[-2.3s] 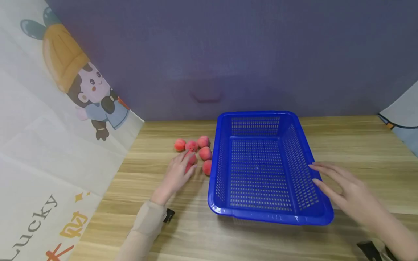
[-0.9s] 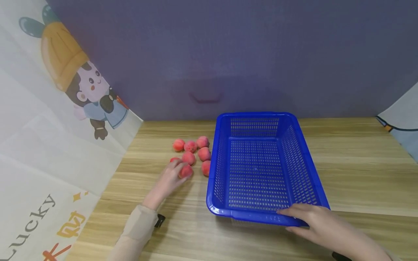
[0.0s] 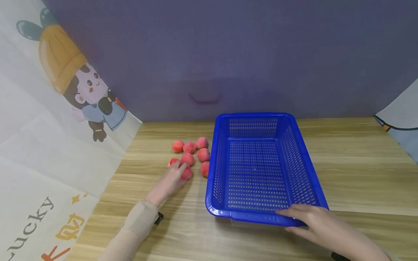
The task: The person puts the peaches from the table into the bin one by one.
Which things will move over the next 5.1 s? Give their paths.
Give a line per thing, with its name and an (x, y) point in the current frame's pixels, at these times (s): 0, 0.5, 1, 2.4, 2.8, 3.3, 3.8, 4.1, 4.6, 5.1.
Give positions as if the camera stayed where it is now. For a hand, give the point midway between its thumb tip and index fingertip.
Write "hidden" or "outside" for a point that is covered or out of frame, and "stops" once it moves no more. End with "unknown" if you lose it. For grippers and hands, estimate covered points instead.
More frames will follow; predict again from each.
pink-red peach: (185, 173) (187, 171) (190, 157) (240, 127) (251, 133) (265, 138) (271, 143) stops
left hand: (188, 174) (191, 171) (195, 156) (244, 128) (258, 132) (271, 137) (278, 142) stops
right hand: (284, 224) (284, 223) (284, 223) (284, 224) (278, 235) (278, 235) (277, 235) (281, 229) stops

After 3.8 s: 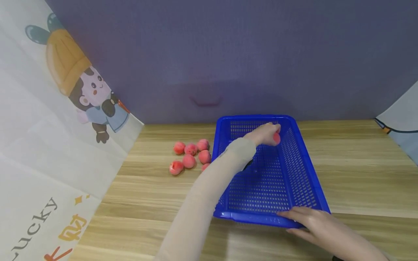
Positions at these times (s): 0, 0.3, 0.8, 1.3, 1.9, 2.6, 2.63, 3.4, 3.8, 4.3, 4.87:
left hand: (281, 138) (281, 136) (282, 138) (282, 137) (282, 138) (278, 135) (278, 135) (267, 129) (256, 133) (234, 134) (213, 142)

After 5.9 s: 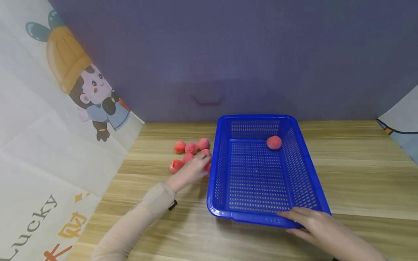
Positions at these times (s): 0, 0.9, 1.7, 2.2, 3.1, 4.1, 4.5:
pink-red peach: (207, 169) (207, 170) (205, 167) (202, 159) (215, 134) (250, 120) (256, 120)
left hand: (212, 167) (216, 170) (208, 168) (204, 159) (219, 134) (254, 120) (261, 119)

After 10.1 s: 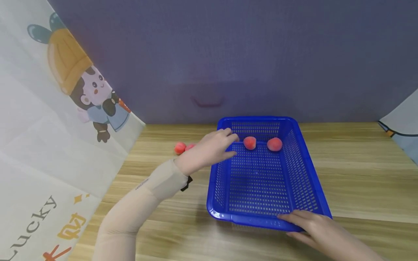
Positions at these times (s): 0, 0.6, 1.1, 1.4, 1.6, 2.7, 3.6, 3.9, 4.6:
pink-red peach: (176, 168) (176, 168) (176, 168) (176, 168) (176, 168) (178, 167) (178, 167) (176, 166) (180, 157)
left hand: (239, 149) (209, 150) (192, 156) (185, 160) (184, 161) (181, 167) (181, 167) (180, 166) (184, 157)

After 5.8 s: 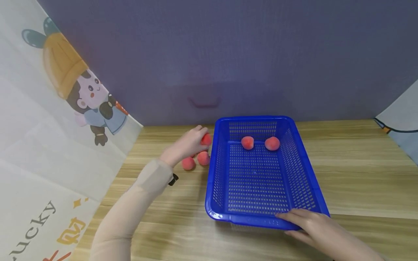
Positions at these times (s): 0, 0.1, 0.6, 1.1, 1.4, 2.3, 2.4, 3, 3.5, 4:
pink-red peach: (206, 139) (210, 139) (230, 134) (250, 134) (261, 136) (278, 145) (278, 146) (278, 151) (277, 155) (278, 156)
left hand: (211, 141) (215, 139) (235, 135) (256, 136) (267, 137) (284, 148) (284, 148) (284, 153) (284, 158) (284, 158)

